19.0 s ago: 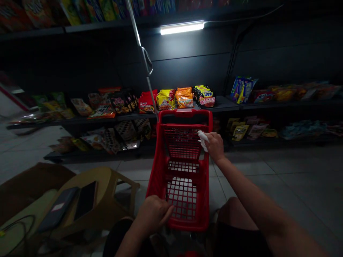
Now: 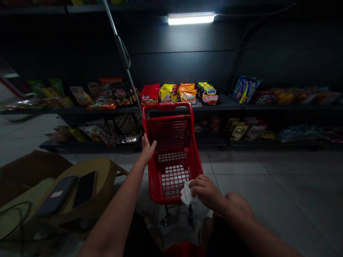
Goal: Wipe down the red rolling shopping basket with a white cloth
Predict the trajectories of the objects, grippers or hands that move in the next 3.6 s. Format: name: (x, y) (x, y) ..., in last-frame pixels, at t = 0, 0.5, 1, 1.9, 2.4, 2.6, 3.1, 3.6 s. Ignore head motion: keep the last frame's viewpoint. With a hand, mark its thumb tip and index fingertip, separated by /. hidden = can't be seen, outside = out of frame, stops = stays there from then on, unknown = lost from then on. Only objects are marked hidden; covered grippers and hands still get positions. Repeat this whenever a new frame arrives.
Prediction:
red rolling shopping basket: (172, 156) (171, 145) (175, 145) (179, 142) stops
white cloth: (188, 193) (200, 152) (208, 163) (186, 192) (185, 190) (206, 173) (202, 177) (194, 186)
left hand: (155, 141)/(145, 134) (175, 166)/(175, 167) (189, 167)/(187, 161) (198, 165)/(197, 169) (199, 165)/(195, 172) (200, 166)/(195, 172) (199, 165)/(199, 170) (199, 169)/(197, 174)
right hand: (194, 189)/(193, 195) (209, 154)/(206, 151) (202, 171)/(205, 168) (192, 185)/(191, 180) (186, 187)/(187, 182) (209, 171)/(208, 170) (208, 171)/(207, 169) (201, 176)/(201, 172)

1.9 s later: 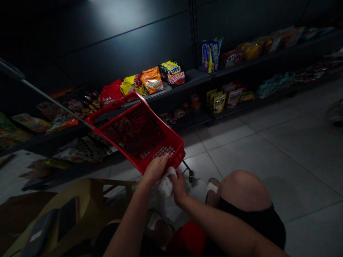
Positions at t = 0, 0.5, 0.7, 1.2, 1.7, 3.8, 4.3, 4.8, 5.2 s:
red rolling shopping basket: (140, 138) (140, 137) (140, 137) (140, 138) (138, 140) (137, 149) (140, 150) stops
white cloth: (167, 183) (169, 181) (186, 157) (179, 163) (171, 176) (180, 172) (169, 167) (165, 137) (158, 171)
left hand: (168, 154)/(172, 158) (169, 154)/(171, 161) (169, 155)/(171, 162) (167, 154)/(173, 159) (167, 158)/(172, 163) (151, 192)/(157, 186) (142, 182)/(148, 175) (152, 157)/(156, 150) (150, 153)/(157, 148)
right hand: (171, 175)/(170, 170) (169, 178)/(170, 172) (188, 154)/(188, 154) (182, 156)/(184, 154) (175, 164)/(177, 159) (179, 163)/(178, 162) (172, 169)/(172, 162) (165, 141)/(168, 135) (159, 175)/(159, 164)

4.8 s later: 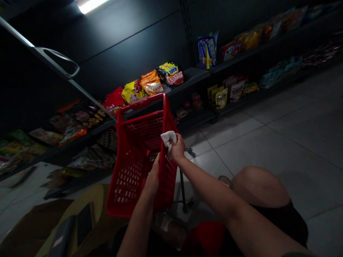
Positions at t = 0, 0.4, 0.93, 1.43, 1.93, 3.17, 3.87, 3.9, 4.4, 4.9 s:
white cloth: (169, 140) (164, 175) (167, 172) (166, 124) (171, 174) hidden (172, 140) (170, 141) (163, 155) (171, 195)
left hand: (157, 161)/(161, 153) (155, 157)/(162, 151) (156, 155)/(162, 148) (159, 154)/(164, 147) (165, 158)/(161, 149) (164, 161)/(164, 151) (158, 159)/(158, 151) stops
right hand: (169, 144)/(171, 137) (166, 178)/(165, 167) (169, 177)/(165, 167) (168, 125)/(167, 122) (166, 173)/(164, 167) unknown

